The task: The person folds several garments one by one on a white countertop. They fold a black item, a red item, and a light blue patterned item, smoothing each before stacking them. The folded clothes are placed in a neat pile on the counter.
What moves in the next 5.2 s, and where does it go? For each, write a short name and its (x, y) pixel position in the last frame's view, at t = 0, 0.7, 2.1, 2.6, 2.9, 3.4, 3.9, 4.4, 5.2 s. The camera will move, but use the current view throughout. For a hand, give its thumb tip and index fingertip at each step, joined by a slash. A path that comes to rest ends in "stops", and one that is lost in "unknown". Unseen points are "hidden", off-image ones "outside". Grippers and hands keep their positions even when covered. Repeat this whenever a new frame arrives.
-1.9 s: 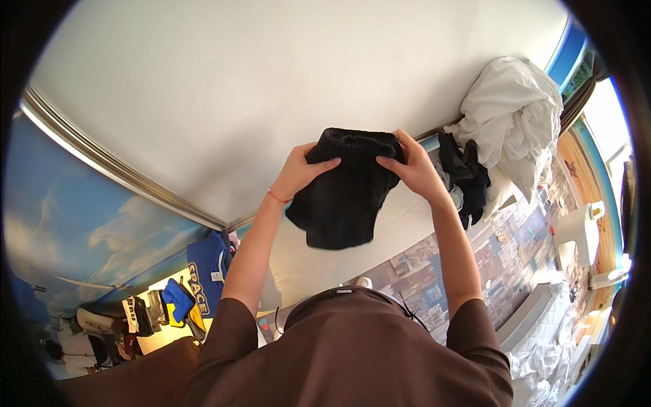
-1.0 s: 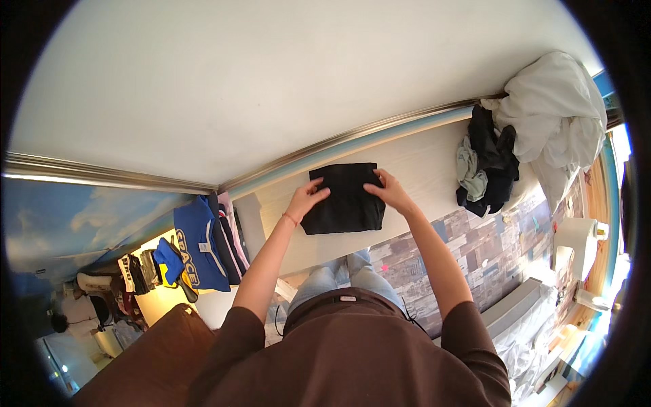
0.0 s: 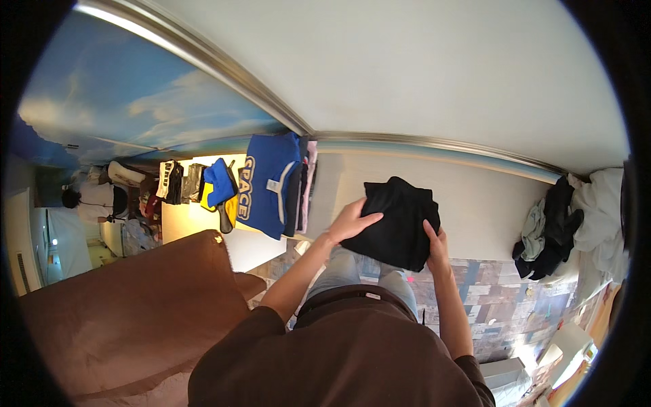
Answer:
black garment: (397, 224) (279, 182) (266, 182) stops
red cloth: hidden hidden (471, 222) (471, 222) (471, 222) (460, 196) (476, 235) (484, 332) (486, 312)
left hand: (381, 215)/(377, 201) (287, 152)/(288, 144) (413, 267)/(428, 261) (429, 269)/(429, 264) (438, 234)/(435, 229) (438, 209)/(436, 201) (459, 226)/(459, 223) (479, 300)/(469, 299) (464, 302)/(464, 296)
right hand: (424, 222)/(420, 217) (293, 207)/(296, 214) (415, 284)/(400, 290) (404, 316)/(396, 316) (395, 308)/(403, 314) (423, 303)/(433, 313) (419, 301)/(426, 311) (427, 327)/(421, 318) (496, 323)/(487, 313)

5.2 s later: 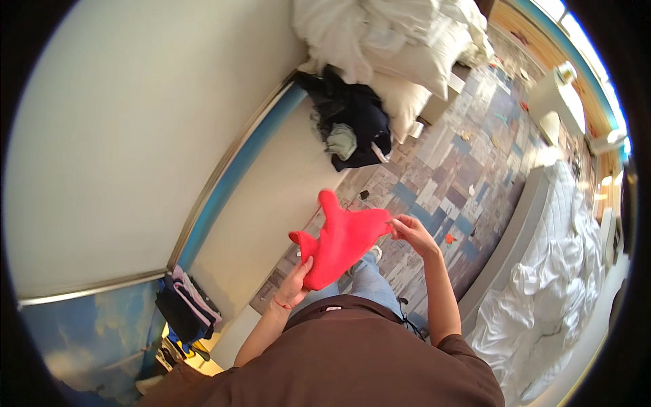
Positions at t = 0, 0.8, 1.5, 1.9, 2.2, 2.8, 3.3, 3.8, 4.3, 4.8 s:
red cloth: (343, 237) (238, 256) (154, 203) (232, 224) (263, 219) (268, 218) stops
left hand: (311, 257)/(322, 249) (188, 267)/(199, 253) (86, 245)/(96, 227) (213, 265)/(222, 262) (257, 261)/(262, 258) (269, 272)/(271, 267) (278, 278)/(278, 278) (268, 261)/(271, 268) (264, 262)/(267, 268) (266, 238)/(256, 232)
right hand: (396, 219)/(386, 222) (327, 221)/(302, 223) (182, 106)/(178, 107) (297, 209)/(295, 199) (320, 215)/(323, 217) (324, 205)/(325, 204) (327, 201)/(333, 199) (303, 185)/(312, 184) (301, 181)/(313, 179) (292, 185)/(299, 178)

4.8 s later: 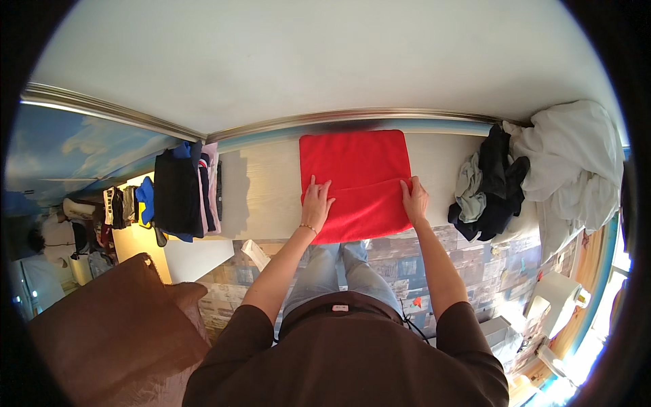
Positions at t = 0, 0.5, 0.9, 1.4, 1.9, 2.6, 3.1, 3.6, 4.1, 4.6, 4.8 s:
red cloth: (356, 186) (355, 184) (355, 184) (355, 191) (349, 197) (350, 183) (352, 186) (351, 187) (350, 188) (352, 204) (353, 196)
left hand: (333, 196)/(331, 183) (343, 216)/(347, 195) (317, 252)/(326, 220) (313, 256)/(328, 241) (308, 267)/(324, 252) (301, 200)/(309, 201) (305, 213)/(302, 215) (298, 212)/(289, 199) (296, 239)/(311, 224) (305, 259)/(311, 242) (308, 229)/(304, 224)
right hand: (400, 181)/(409, 181) (405, 187)/(416, 185) (417, 218)/(406, 204) (405, 236)/(400, 223) (404, 242)/(399, 231) (408, 188)/(405, 190) (403, 199)/(413, 210) (416, 202)/(414, 194) (409, 238)/(393, 223) (408, 254)/(403, 242) (407, 235)/(409, 227)

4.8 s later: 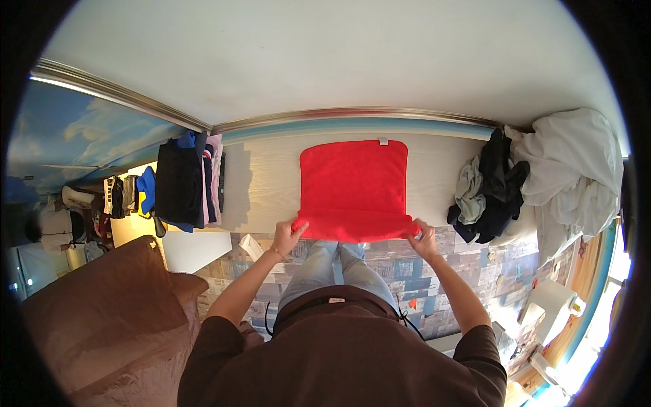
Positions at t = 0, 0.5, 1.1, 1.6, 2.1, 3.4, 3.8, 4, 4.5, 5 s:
red cloth: (354, 193) (353, 178) (354, 188) (354, 188) (355, 191) (156, 196) (162, 190) (153, 193) (180, 185) (176, 181)
left hand: (308, 225)/(304, 220) (306, 188)/(302, 188) (326, 196)/(324, 175) (334, 191)/(324, 169) (324, 191)/(310, 184) (181, 215)/(181, 208) (186, 223)/(184, 224) (180, 219)/(161, 216) (213, 204)/(194, 186) (221, 207)/(199, 188)
right hand: (406, 234)/(408, 227) (403, 180)/(405, 177) (365, 195)/(377, 175) (384, 172)/(392, 152) (387, 187)/(402, 188) (180, 150)/(164, 136) (186, 169)/(181, 150) (180, 160)/(177, 143) (185, 140)/(199, 130) (181, 143)/(187, 135)

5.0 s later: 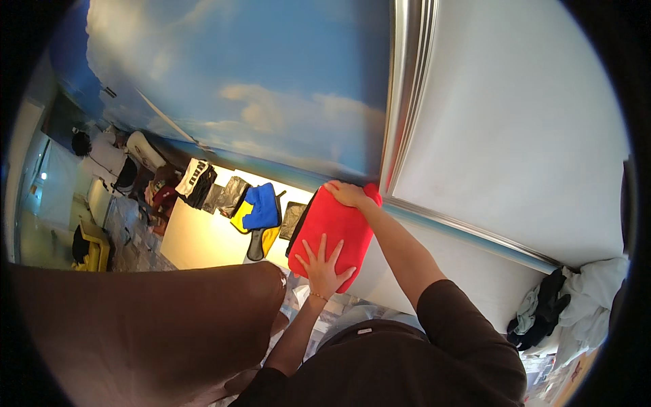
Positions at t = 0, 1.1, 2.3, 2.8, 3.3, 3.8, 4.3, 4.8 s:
light blue patterned shirt: (526, 309) (526, 309) (487, 294) (500, 292) (522, 280) (530, 275) (546, 289) (552, 285)
left hand: (353, 268)/(341, 241) (359, 228)/(357, 204) (474, 273)/(470, 283) (483, 282)/(471, 286) (511, 263)/(507, 263) (481, 256)/(483, 242) (523, 233)/(524, 238) (559, 234)/(554, 237)
right hand: (327, 185)/(330, 179) (411, 258)/(405, 269) (481, 306)/(482, 305) (500, 286)/(487, 286) (514, 278)/(512, 259) (558, 260)/(544, 264) (536, 295)/(529, 290) (532, 272)/(531, 255)

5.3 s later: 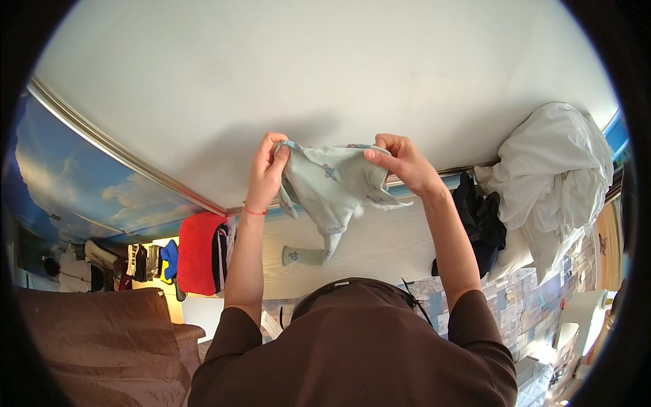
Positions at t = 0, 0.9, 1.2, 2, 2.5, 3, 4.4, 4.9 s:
light blue patterned shirt: (331, 188) (379, 206) (369, 184) (358, 150) (358, 165) (388, 191) (396, 232) (351, 248)
left hand: (288, 144)/(288, 146) (368, 164)/(364, 167) (352, 182)/(341, 166) (281, 86)/(264, 106) (287, 106)/(280, 120) (322, 114)/(308, 133) (325, 208)/(336, 208) (294, 234)/(303, 222)
right hand: (365, 150)/(389, 162) (401, 132)/(398, 131) (382, 143)/(391, 143) (407, 87)/(422, 88) (430, 93)/(441, 109) (471, 139)/(473, 154) (353, 275)/(358, 271) (299, 285)/(302, 279)

